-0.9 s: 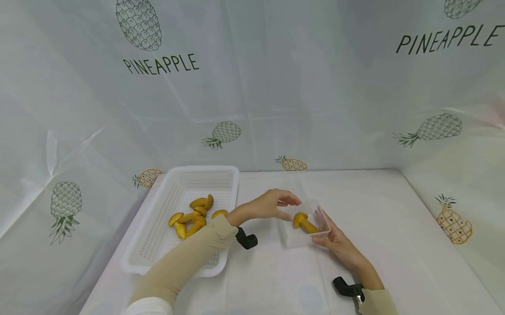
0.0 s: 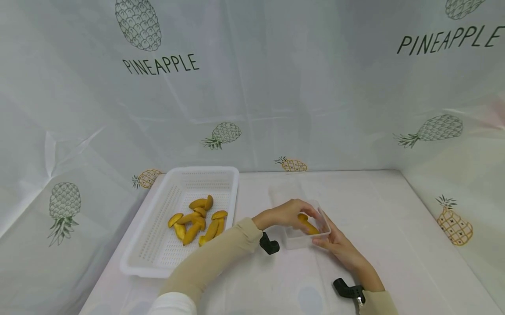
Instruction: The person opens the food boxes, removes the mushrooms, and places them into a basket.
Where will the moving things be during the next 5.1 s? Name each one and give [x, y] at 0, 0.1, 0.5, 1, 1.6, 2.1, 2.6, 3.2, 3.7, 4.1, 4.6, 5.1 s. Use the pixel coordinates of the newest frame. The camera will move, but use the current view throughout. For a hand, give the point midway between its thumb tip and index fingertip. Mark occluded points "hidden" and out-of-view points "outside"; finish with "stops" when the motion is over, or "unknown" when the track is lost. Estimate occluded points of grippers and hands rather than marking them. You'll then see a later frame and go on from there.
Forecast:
yellow mushroom: [307, 225] [307, 225] [307, 225] [308, 227] [308, 227] [310, 227] [311, 225] [312, 219] [298, 208] [278, 197] [250, 187] [227, 188]
left hand: [318, 229] [319, 230] [319, 233] [319, 237] [317, 236] [319, 235] [321, 232] [320, 223] [308, 211] [287, 198] [256, 186] [231, 186]

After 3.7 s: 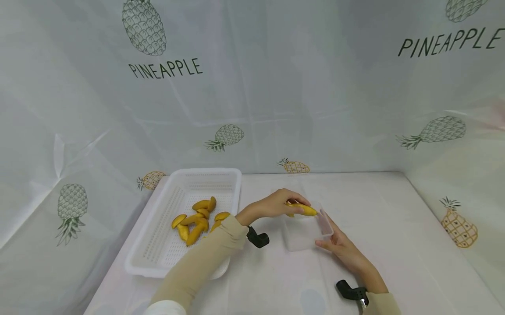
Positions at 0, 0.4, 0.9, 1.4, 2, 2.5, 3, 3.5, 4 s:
yellow mushroom: [301, 209] [281, 198] [252, 188] [230, 189] [213, 200] [206, 207] [208, 205] [216, 215] [216, 215]
left hand: [311, 212] [289, 199] [259, 187] [234, 187] [217, 199] [209, 206] [210, 203] [213, 200] [208, 198]

